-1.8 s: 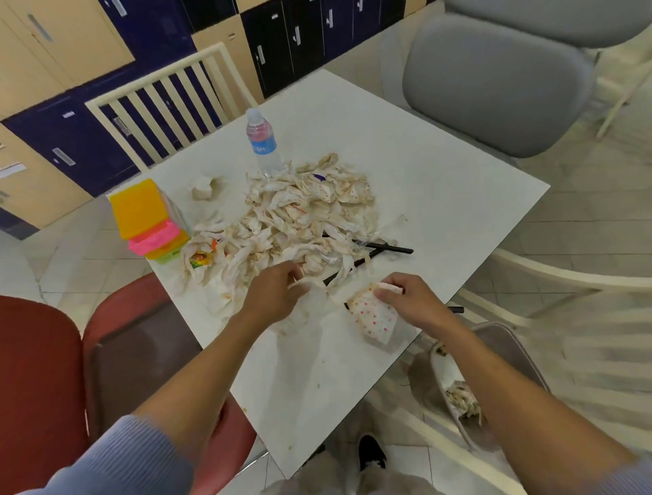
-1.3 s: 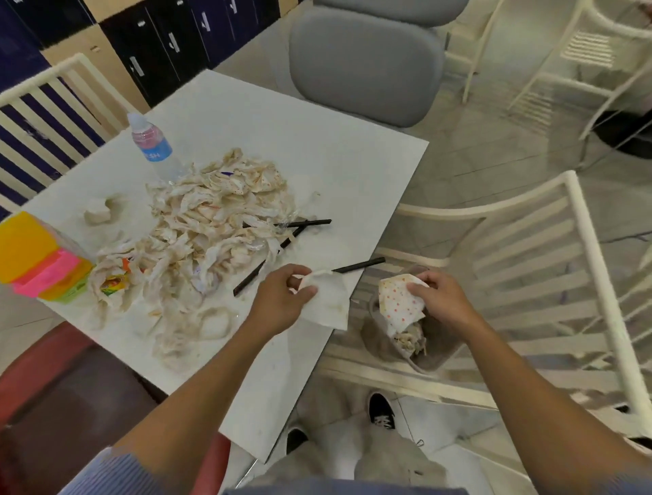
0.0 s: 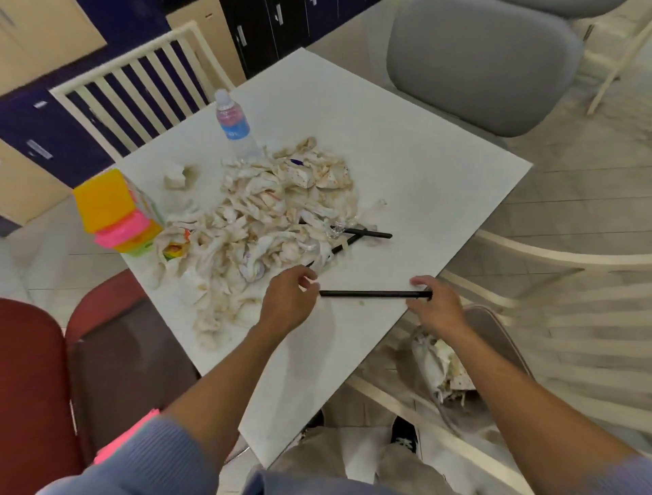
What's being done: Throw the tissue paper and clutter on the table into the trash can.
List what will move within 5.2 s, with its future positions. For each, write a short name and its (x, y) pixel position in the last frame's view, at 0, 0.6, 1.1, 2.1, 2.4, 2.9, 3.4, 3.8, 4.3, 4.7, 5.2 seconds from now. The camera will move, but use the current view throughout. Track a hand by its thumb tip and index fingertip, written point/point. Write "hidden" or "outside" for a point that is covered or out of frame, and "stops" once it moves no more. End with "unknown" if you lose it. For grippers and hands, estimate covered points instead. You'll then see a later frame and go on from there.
black straw: (374, 294) (439, 296) (527, 386) (484, 377) stops
black straw: (338, 248) (321, 254) (412, 311) (461, 399) stops
thin white tissue: hidden hidden hidden hidden (335, 246) (310, 244) (332, 234) (417, 272) (492, 361) (492, 361) hidden
stained tissue scrap: hidden hidden hidden hidden hidden (271, 238) (272, 231) (328, 274) (458, 342) (464, 353) hidden
left hand: (316, 282)/(316, 279) (301, 279)/(300, 272) (411, 362)/(398, 348) (393, 307)/(390, 305) (326, 273)/(324, 270) (271, 246)/(267, 224) (269, 231)/(269, 222) (337, 252)/(337, 253) (454, 331)/(454, 330) (447, 347)/(446, 333) (330, 282)/(332, 277)
right hand: (409, 300)/(408, 285) (470, 324)/(469, 313) (557, 419)/(558, 411) (439, 301)/(430, 296) (347, 270)/(352, 245) (318, 262)/(315, 233) (346, 231)/(334, 211) (437, 264)/(428, 263) (515, 361)/(507, 345) (506, 350)/(497, 339) (361, 274)/(363, 257)

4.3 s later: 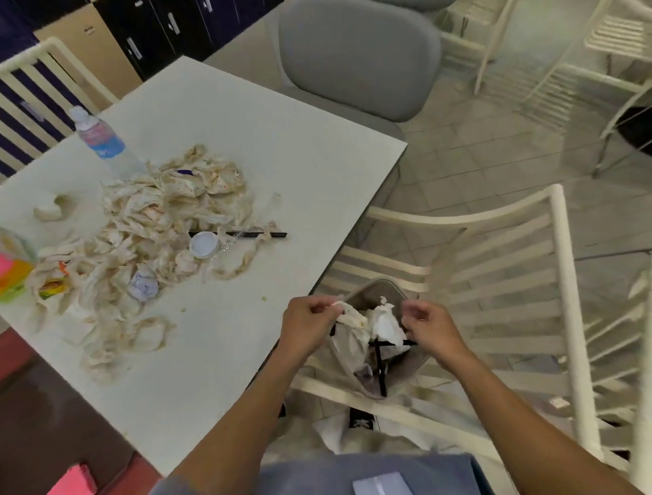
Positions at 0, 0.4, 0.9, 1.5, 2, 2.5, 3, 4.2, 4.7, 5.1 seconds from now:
stained tissue scrap: (348, 315) (361, 324) hidden hidden hidden hidden hidden hidden hidden hidden
clear straw wrapper: hidden hidden (253, 215) (254, 223) (261, 217) (366, 320) hidden hidden hidden hidden
twisted stained tissue strip: (236, 267) (236, 267) (236, 267) (220, 257) (285, 262) hidden hidden hidden hidden hidden
small white plastic cup: (204, 245) (204, 245) (204, 245) (204, 245) (204, 245) (204, 245) (204, 245) (208, 239) (294, 260) (371, 313)
small tissue wad: (185, 264) (185, 264) (185, 264) (185, 264) (185, 264) (185, 264) (185, 264) (189, 261) (207, 254) (292, 280)
left hand: (343, 307)/(345, 306) (345, 323)/(345, 310) (221, 285)/(223, 281) (216, 260)/(209, 256) (237, 266)/(241, 268) (342, 346)/(347, 349) (343, 327)/(343, 324) (181, 264)/(176, 259) (203, 258)/(198, 246) (295, 273)/(291, 270)
right hand: (406, 321)/(399, 309) (395, 313)/(386, 305) (255, 271)/(258, 255) (252, 261)/(249, 263) (312, 270)/(310, 269) (397, 315)/(400, 308) (385, 305)/(382, 301) (201, 243)/(202, 236) (285, 254)/(288, 256) (374, 307)/(373, 308)

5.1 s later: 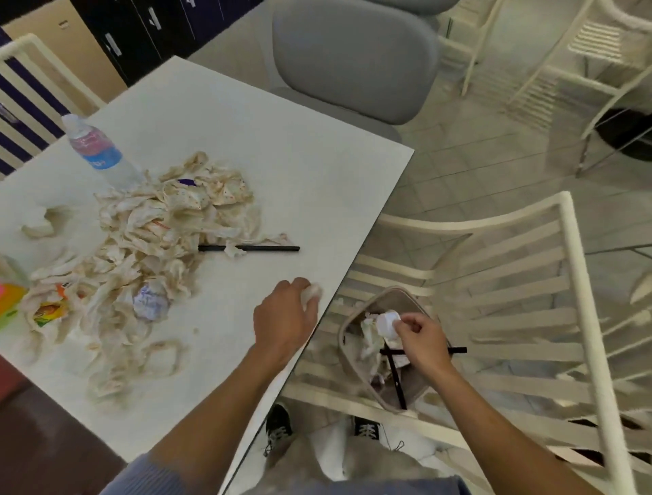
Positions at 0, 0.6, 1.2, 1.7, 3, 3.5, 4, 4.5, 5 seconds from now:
small white plastic cup: (388, 325) (394, 330) (399, 335) stops
small tissue wad: (311, 295) (340, 317) hidden hidden hidden hidden hidden hidden hidden
crumpled stained tissue: (108, 383) (108, 383) (110, 381) (111, 379) (364, 331) (379, 363) hidden hidden hidden
curled tissue strip: (162, 358) (162, 358) (162, 358) (145, 362) (407, 338) (407, 338) hidden hidden hidden
bluish crumpled paper ball: (151, 301) (151, 301) (151, 301) (151, 301) (151, 301) (151, 301) (151, 301) (156, 305) (170, 315)
small white tissue piece: hidden hidden hidden hidden hidden hidden hidden (123, 336) (140, 338)
left hand: (317, 290)/(310, 285) (342, 321)/(338, 310) (128, 349)/(124, 339) (107, 387)/(101, 368) (364, 325)/(360, 315) (372, 343)/(364, 328) (228, 356)/(226, 347) (112, 380)/(113, 367) (132, 353)/(149, 327)
right hand: (396, 321)/(395, 321) (394, 316)/(388, 315) (162, 363)/(169, 333) (164, 357)/(158, 363) (425, 341)/(419, 334) (419, 338)/(411, 332) (266, 317)/(260, 314) (141, 329)/(135, 298) (157, 324)/(151, 317)

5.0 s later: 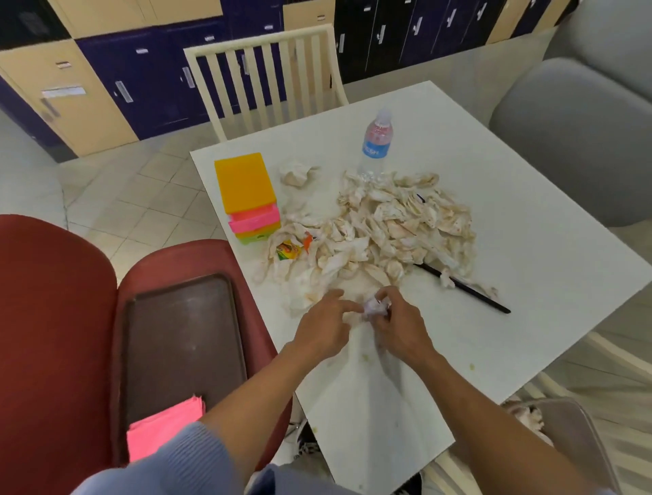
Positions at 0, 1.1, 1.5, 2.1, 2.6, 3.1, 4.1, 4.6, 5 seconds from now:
bluish crumpled paper ball: (376, 307) (581, 456) hidden hidden hidden hidden hidden hidden hidden
small white tissue piece: (352, 314) (606, 454) (616, 462) hidden hidden hidden hidden hidden hidden
crumpled tissue wad: hidden hidden hidden (405, 281) (405, 281) (403, 267) (615, 460) (625, 487) (618, 468)
small tissue scrap: hidden hidden hidden hidden hidden (379, 280) (610, 429) (632, 467) hidden
left hand: (343, 323)/(361, 308) (612, 446)/(612, 444) (595, 451)/(602, 438) (497, 368)/(499, 362) (390, 303)/(391, 286) (379, 290)/(383, 269) (609, 425)/(622, 433) (636, 471)/(630, 451) (560, 398)/(557, 382)
right hand: (376, 312)/(375, 303) (597, 478)/(593, 451) outside/(625, 476) (535, 367)/(525, 355) (408, 289)/(403, 265) (404, 273)/(399, 261) (611, 460)/(607, 444) (622, 488)/(610, 465) (581, 378)/(569, 366)

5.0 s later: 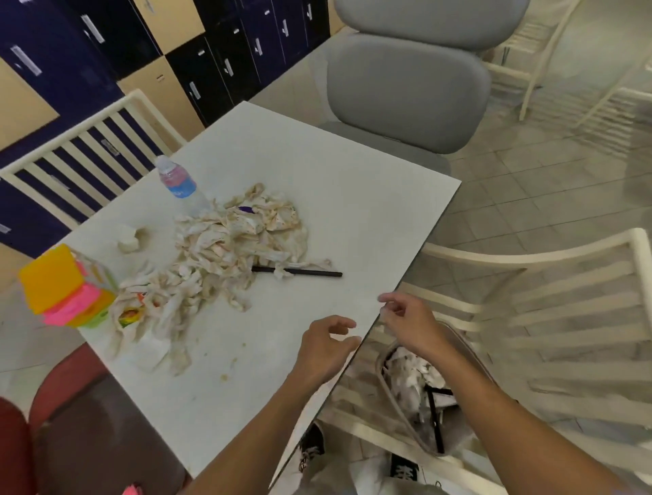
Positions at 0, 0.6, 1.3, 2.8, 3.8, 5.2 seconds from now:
black straw: (297, 272) (304, 280) (318, 296) (432, 372) stops
tiny tissue scrap: (282, 272) (282, 275) (277, 273) (406, 343) hidden hidden
polka-dot paper piece: hidden hidden hidden hidden (285, 242) (285, 226)
left hand: (361, 334)/(359, 322) (280, 277)/(279, 256) (281, 265)/(283, 269) (408, 351)/(407, 337) (254, 272)/(254, 264) (261, 270)/(259, 265)
right hand: (386, 307)/(376, 301) (303, 277)/(290, 276) (335, 297)/(321, 286) (449, 351)/(438, 343) (303, 252)/(295, 253) (292, 226)/(293, 235)

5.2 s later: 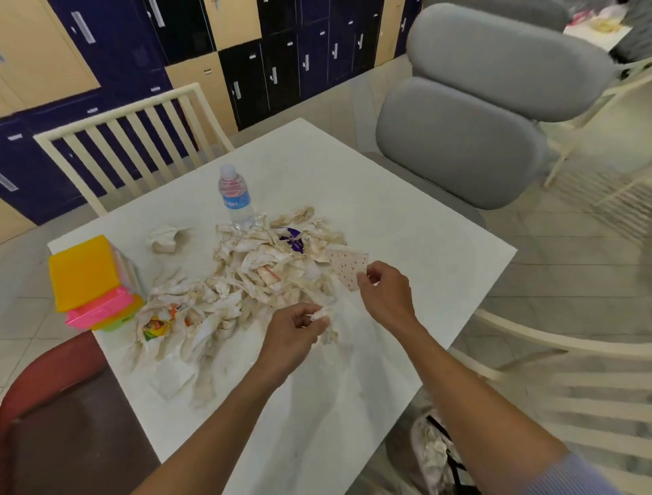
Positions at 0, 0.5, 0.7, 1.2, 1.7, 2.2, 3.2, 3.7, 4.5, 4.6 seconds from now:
polka-dot paper piece: (348, 266) (481, 375) (510, 447) (476, 494) (476, 494) hidden hidden hidden hidden hidden
white tissue scrap: (324, 325) (461, 406) (501, 435) (502, 488) (478, 492) hidden hidden hidden hidden hidden
crumpled beige tissue: hidden hidden hidden hidden hidden (329, 302) (316, 310) (259, 370) (226, 367) (219, 361)
left hand: (327, 317)/(328, 311) (458, 395)/(455, 389) (496, 428)/(496, 426) (492, 476)/(484, 439) (427, 408)/(431, 400) (299, 336)/(302, 329) (298, 316)/(299, 299) (268, 379)/(269, 369) (230, 371)/(236, 354) (226, 366)/(231, 354)
right hand: (363, 272)/(363, 282) (513, 406)/(511, 419) (541, 476)/(546, 493) (530, 494)/(521, 494) (452, 397)/(446, 394) (325, 315)/(338, 290) (323, 320)/(317, 310) (280, 365)/(264, 330) (253, 365)/(238, 350) (268, 333)/(257, 319)

